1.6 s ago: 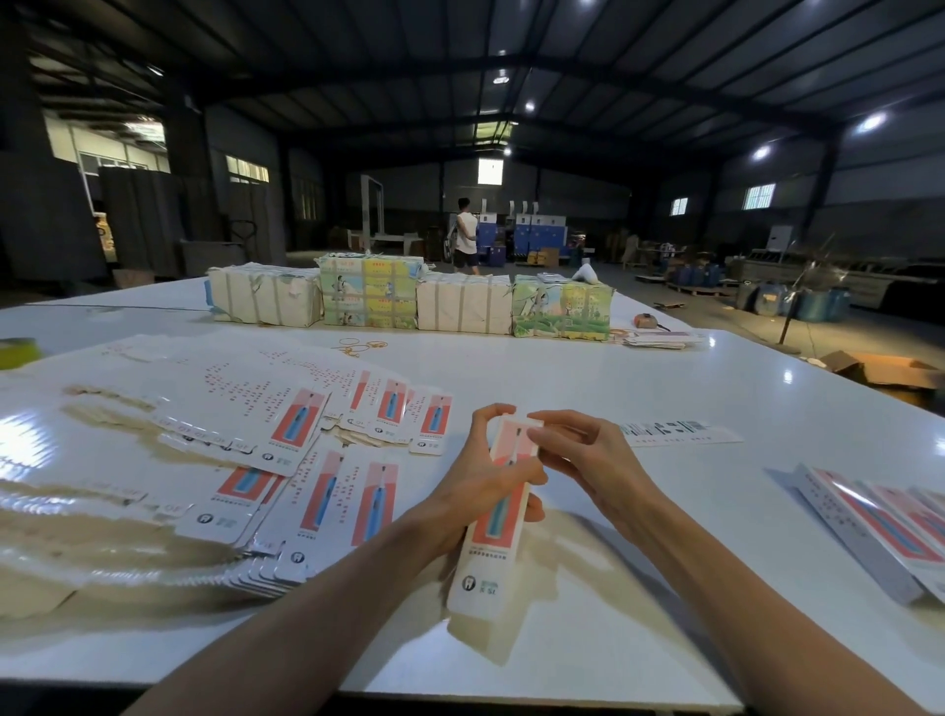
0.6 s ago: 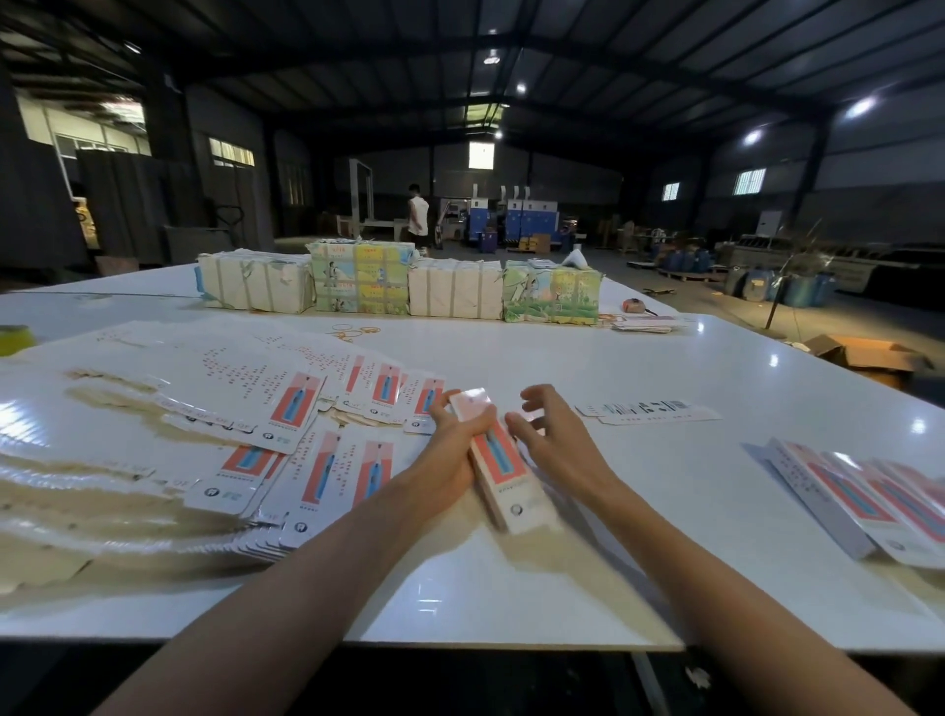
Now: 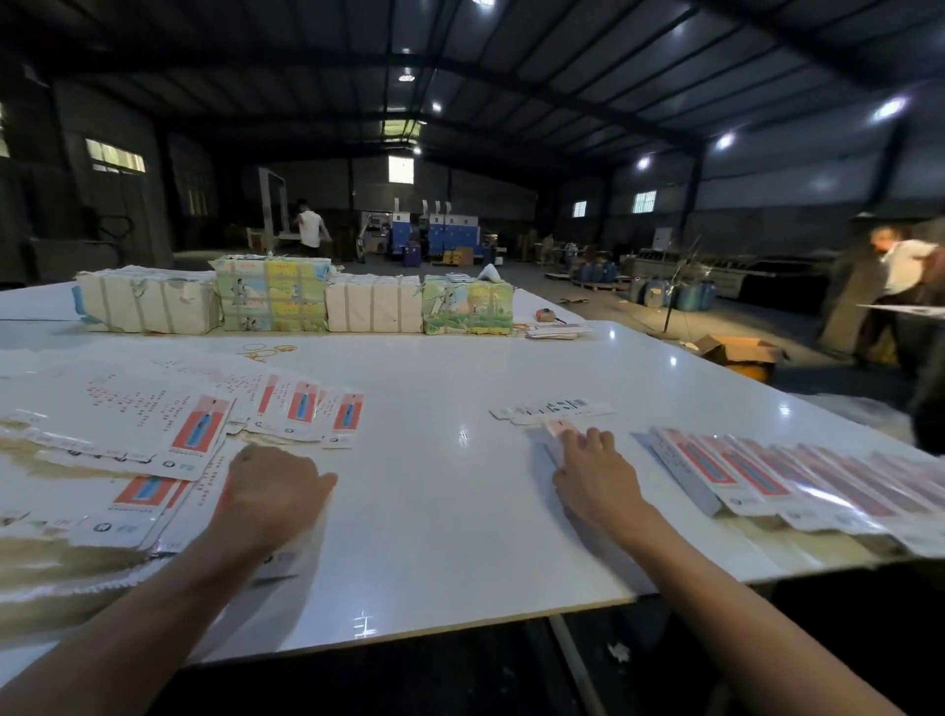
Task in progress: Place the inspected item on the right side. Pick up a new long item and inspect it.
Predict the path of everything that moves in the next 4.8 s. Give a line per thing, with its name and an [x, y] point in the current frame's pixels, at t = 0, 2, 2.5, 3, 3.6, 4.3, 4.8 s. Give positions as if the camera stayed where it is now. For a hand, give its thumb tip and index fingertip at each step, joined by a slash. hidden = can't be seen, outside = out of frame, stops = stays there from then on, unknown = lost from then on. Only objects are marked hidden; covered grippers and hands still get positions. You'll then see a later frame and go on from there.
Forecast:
long white and pink toothbrush box: [570, 455] [684, 472] stops
long white and pink toothbrush box: [281, 539] [417, 477] [427, 467] [409, 452] [431, 451] [412, 476] [413, 485]
right hand: [568, 466]/[576, 440] [433, 411]/[443, 410] [436, 403]/[439, 429] [426, 406]/[426, 388] [439, 397]/[450, 374] [422, 416]/[423, 409] [455, 400]/[442, 397]

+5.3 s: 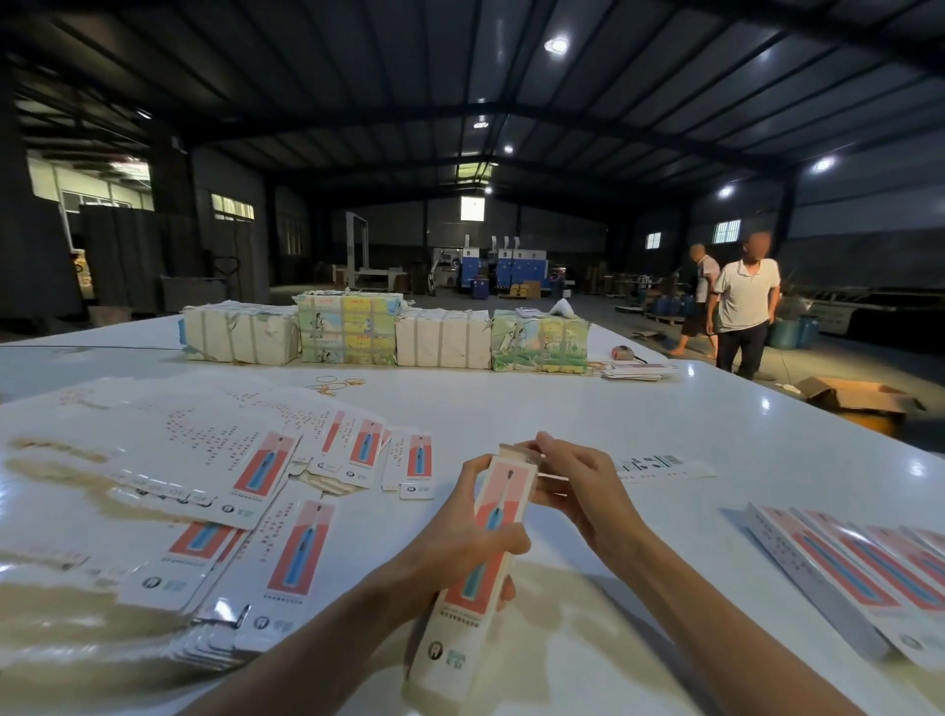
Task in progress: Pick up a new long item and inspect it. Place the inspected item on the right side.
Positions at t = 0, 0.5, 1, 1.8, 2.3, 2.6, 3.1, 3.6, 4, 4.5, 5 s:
long white and pink toothbrush box: [475, 573] [478, 577] [471, 567] [477, 568] [479, 509] [518, 501] [732, 537] [834, 581] [813, 565] stops
long white and pink toothbrush box: [254, 471] [254, 471] [254, 471] [254, 471] [254, 471] [254, 471] [260, 465] [270, 474] [311, 481] [494, 510] [489, 543]
left hand: [535, 536]/[504, 457] [535, 545]/[498, 455] [525, 524]/[491, 446] [526, 520]/[489, 454] [457, 444]/[447, 435] [449, 484]/[444, 459] [282, 487]/[255, 460] [281, 498]/[239, 437] [317, 481]/[294, 468] [504, 528]/[512, 486] [486, 463]/[526, 511]
right hand: [535, 439]/[513, 452] [526, 469]/[517, 468] [510, 464]/[496, 455] [510, 465]/[504, 467] [451, 522]/[481, 485] [519, 529]/[531, 502] [737, 539]/[734, 523] [755, 532]/[764, 503] [494, 500]/[493, 487] [512, 468]/[523, 433] [505, 469]/[525, 464]

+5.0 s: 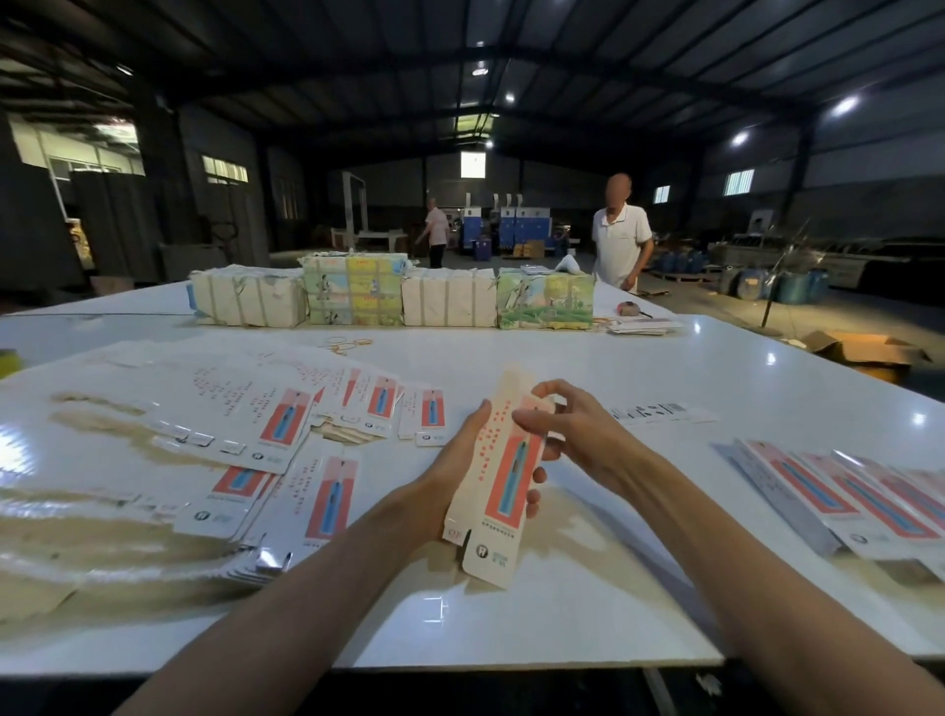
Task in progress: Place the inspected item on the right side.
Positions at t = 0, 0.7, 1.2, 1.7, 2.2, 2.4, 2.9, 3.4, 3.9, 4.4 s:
long white and pink toothbrush box: [502, 480] [501, 482] [483, 457] [516, 468] [503, 489] [500, 490] [492, 500] [491, 503] [486, 505] [481, 498]
left hand: [498, 408]/[537, 451] [500, 407]/[541, 455] [488, 402]/[517, 440] [487, 393]/[480, 377] [527, 430]/[498, 392] [531, 434]/[499, 389] [537, 459]/[496, 391] [542, 459]/[501, 396] [541, 480]/[510, 394] [528, 460]/[501, 397]
right hand: [516, 413]/[534, 409] [527, 396]/[519, 417] [511, 400]/[526, 370] [527, 399]/[529, 371] [509, 412]/[503, 399] [510, 417]/[505, 412] [529, 390]/[523, 397] [536, 406]/[522, 410] [528, 413]/[521, 411] [513, 413]/[502, 407]

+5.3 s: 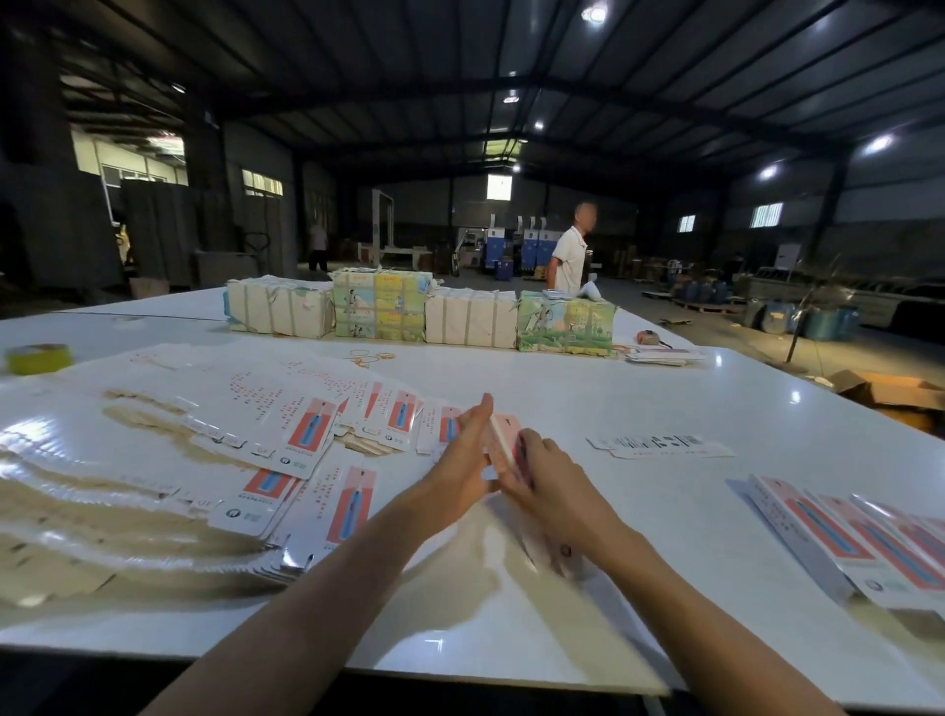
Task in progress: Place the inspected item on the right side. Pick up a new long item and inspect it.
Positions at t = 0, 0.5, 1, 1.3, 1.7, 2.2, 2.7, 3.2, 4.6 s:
long white and pink toothbrush box: [515, 469] [728, 520] [769, 530] [809, 532] stops
long white and pink toothbrush box: [303, 431] [302, 434] [325, 468] [446, 439] [519, 482] [519, 504] [512, 480] [533, 495] [505, 517]
left hand: [497, 402]/[501, 412] [332, 432]/[302, 417] [347, 453]/[314, 403] [462, 428]/[460, 422] [516, 423]/[552, 459] [522, 436]/[559, 479] [514, 428]/[548, 463] [515, 413]/[510, 395] [553, 493]/[530, 432]
right hand: [499, 467]/[517, 464] [697, 501]/[704, 489] [724, 492]/[732, 460] [554, 423]/[559, 396] [543, 434]/[543, 419] [544, 431]/[544, 455] [551, 417]/[546, 405] [543, 426]/[550, 407] [559, 427]/[541, 429]

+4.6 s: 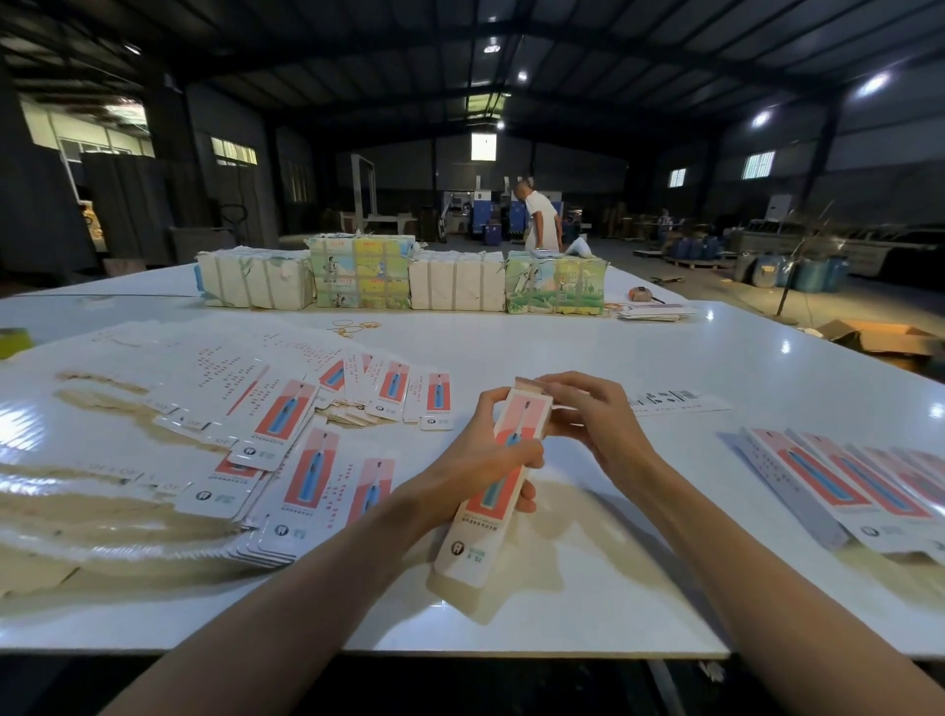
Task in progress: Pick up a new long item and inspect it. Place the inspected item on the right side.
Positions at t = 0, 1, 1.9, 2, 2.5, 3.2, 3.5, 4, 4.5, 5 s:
long white and pink toothbrush box: [495, 484] [488, 477] [500, 435] [509, 434] [805, 485] stops
long white and pink toothbrush box: [365, 493] [365, 493] [365, 493] [365, 493] [363, 544] [398, 536] [470, 492] [503, 476] [494, 489] [482, 480]
left hand: [545, 456]/[520, 394] [537, 450]/[507, 382] [483, 371]/[499, 392] [490, 371]/[514, 393] [404, 455]/[377, 472] [437, 447]/[407, 402] [479, 409]/[472, 413] [482, 396]/[489, 421] [487, 393]/[518, 436] [513, 388]/[525, 435]
right hand: [550, 387]/[531, 390] [531, 396]/[519, 387] [465, 449]/[497, 417] [487, 447]/[512, 420] [720, 468]/[735, 447] [564, 417]/[568, 407] [490, 413]/[497, 389] [509, 404]/[503, 399] [498, 403]/[502, 432] [507, 381]/[497, 399]

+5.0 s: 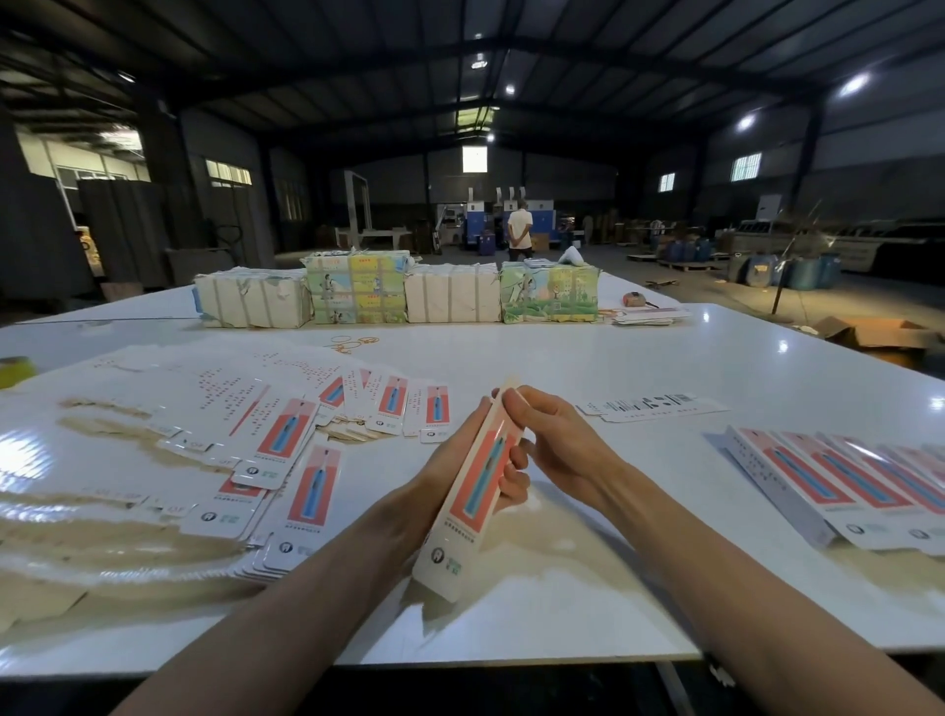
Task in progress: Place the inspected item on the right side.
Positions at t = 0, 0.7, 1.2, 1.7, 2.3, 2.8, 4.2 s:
long white and pink toothbrush box: [472, 492] [493, 470] [481, 495] [481, 500] [477, 499] [478, 504] [471, 432]
left hand: [508, 399]/[522, 444] [505, 396]/[467, 352] [521, 449]/[482, 395] [539, 473]/[507, 405] [535, 472]/[498, 393] [538, 472]/[501, 389] [450, 384]/[458, 390]
right hand: [502, 392]/[493, 410] [508, 388]/[510, 364] [499, 404]/[493, 402] [529, 401]/[517, 398] [524, 392]/[511, 399] [526, 406]/[511, 407] [448, 458]/[480, 408]

